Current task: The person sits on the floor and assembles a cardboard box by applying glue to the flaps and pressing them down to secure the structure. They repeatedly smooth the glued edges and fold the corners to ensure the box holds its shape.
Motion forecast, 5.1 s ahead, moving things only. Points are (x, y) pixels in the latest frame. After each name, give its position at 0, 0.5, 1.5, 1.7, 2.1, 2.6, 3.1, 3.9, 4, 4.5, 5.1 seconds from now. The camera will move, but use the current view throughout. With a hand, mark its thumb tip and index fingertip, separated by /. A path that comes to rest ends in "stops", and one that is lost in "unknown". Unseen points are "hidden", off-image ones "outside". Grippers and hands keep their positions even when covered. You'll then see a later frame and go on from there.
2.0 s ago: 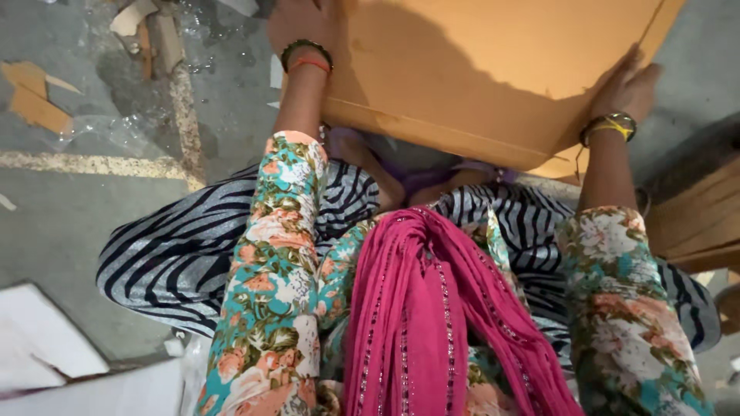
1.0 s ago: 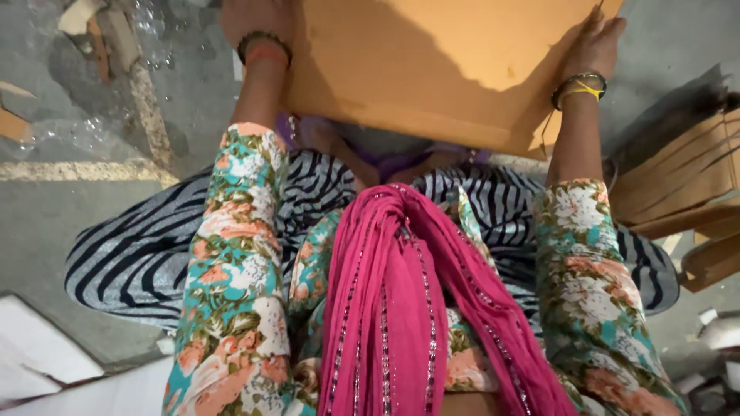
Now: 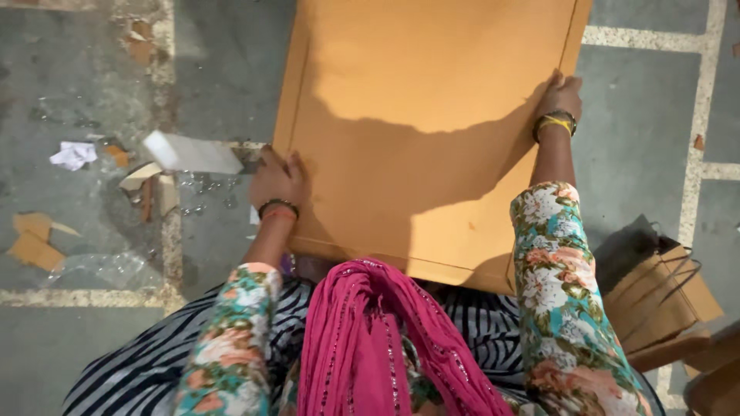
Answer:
large orange cardboard panel: (428, 116) (391, 178) (367, 155) (349, 161) (398, 148) stops
white foam strip: (193, 154) (193, 154) (193, 154) (193, 154) (193, 154) (193, 154) (238, 191) (236, 151) (270, 162) (388, 196) (390, 207)
small orange paper piece: hidden (152, 168) (152, 168) (152, 168) (152, 168) (152, 168) (139, 196) (109, 259) (134, 250) (282, 236) (273, 226)
left hand: (294, 156)/(266, 149) (284, 148)/(261, 151) (294, 160)/(252, 149) (292, 162)/(251, 149) (281, 192)/(243, 164) (181, 193)/(165, 197) (186, 169)/(177, 158) (112, 265)/(89, 252) (132, 251)/(108, 235) (287, 241)/(258, 203) (279, 228)/(246, 203)
right hand: (558, 74)/(563, 86) (533, 164)/(544, 169) (537, 112)/(553, 117) (501, 126)/(542, 118) (435, 198)/(456, 169) (263, 183)/(265, 144) (237, 189)/(229, 168) (230, 190)/(241, 183) (253, 188)/(252, 183) (355, 215)/(355, 208) (337, 225)/(346, 209)

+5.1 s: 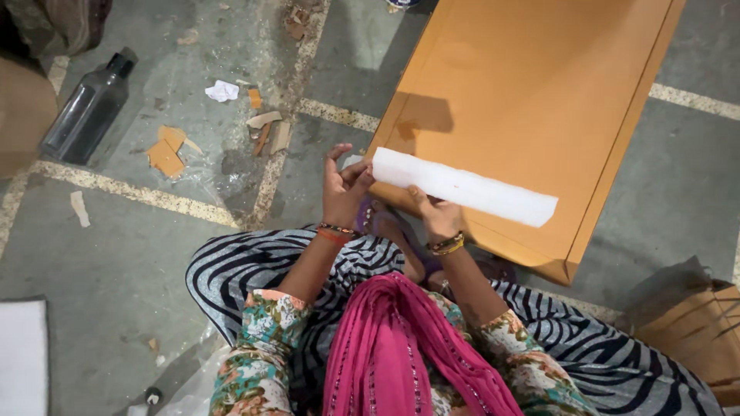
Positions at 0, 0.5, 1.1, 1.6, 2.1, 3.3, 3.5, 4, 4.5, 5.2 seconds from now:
white foam strip: (464, 187) (472, 181) (486, 184) (496, 172) (465, 192) (438, 214) (431, 215) (463, 213) (437, 227) (416, 233)
small orange paper piece: (368, 170) (377, 178) (388, 182) (383, 175) (384, 182) (382, 169) (382, 163) hidden hidden hidden
left hand: (371, 174)/(350, 147) (376, 177)/(386, 166) (383, 187)/(391, 172) (382, 181)/(388, 163) (386, 186)/(387, 168) (384, 177)/(385, 152) (384, 176)/(383, 151) (383, 175)/(385, 151) (390, 175)/(395, 157) (389, 177)/(394, 158)
right hand: (412, 191)/(422, 181) (418, 186)/(427, 172) (429, 187)/(438, 181) (433, 178)/(443, 169) (408, 191)/(417, 170) (416, 193)/(415, 172) (417, 187)/(414, 166) (429, 184)/(428, 166) (417, 194)/(412, 172) (411, 200)/(401, 176)

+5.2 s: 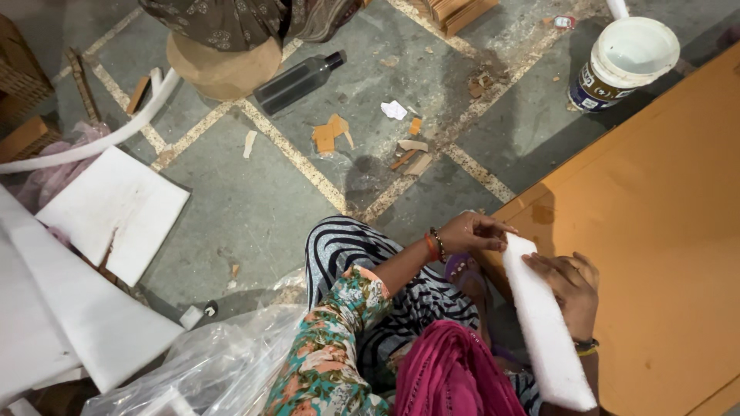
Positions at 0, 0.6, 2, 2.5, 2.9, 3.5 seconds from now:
white foam strip: (546, 324) (537, 315) (483, 206) stops
small orange paper piece: hidden hidden (493, 208) (524, 263) (524, 277) (548, 274)
left hand: (502, 248)/(514, 234) (493, 246)/(501, 234) (483, 220)/(493, 192) (507, 273)/(521, 250) (505, 275)/(510, 264) (491, 247)/(501, 232)
right hand: (526, 284)/(528, 258) (511, 286)/(512, 263) (520, 221)/(535, 195) (517, 278)/(544, 259) (521, 284)/(531, 275) (536, 283)/(555, 273)

